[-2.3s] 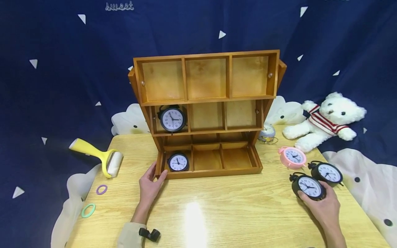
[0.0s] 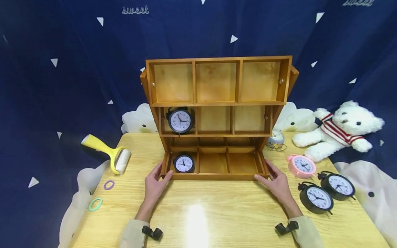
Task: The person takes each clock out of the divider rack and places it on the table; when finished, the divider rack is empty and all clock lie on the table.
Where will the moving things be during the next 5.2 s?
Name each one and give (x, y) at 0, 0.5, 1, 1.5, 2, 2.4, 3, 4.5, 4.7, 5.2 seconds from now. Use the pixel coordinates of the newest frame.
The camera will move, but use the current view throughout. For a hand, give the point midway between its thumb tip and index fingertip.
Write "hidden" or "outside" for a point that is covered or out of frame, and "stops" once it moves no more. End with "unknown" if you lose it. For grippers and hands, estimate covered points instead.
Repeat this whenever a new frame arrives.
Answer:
black twin-bell alarm clock: (181, 121) (181, 121) (181, 121) (181, 120) (181, 121) (180, 122) (169, 132) (143, 144) (147, 145) (150, 145)
left hand: (169, 167) (164, 155) (178, 127) (182, 122) (183, 121) (183, 122) (171, 133) (145, 145) (148, 146) (151, 146)

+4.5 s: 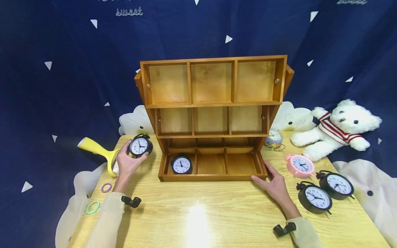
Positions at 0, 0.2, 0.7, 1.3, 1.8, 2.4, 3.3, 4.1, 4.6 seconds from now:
left hand: (142, 147) (145, 148) (149, 147) (148, 147) (146, 146) (144, 148) (167, 156) (185, 168) (187, 170)

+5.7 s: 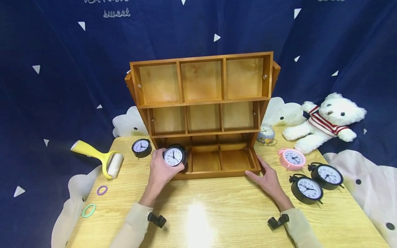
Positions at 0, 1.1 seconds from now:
small black alarm clock: (174, 156) (138, 168)
left hand: (176, 158) (141, 167)

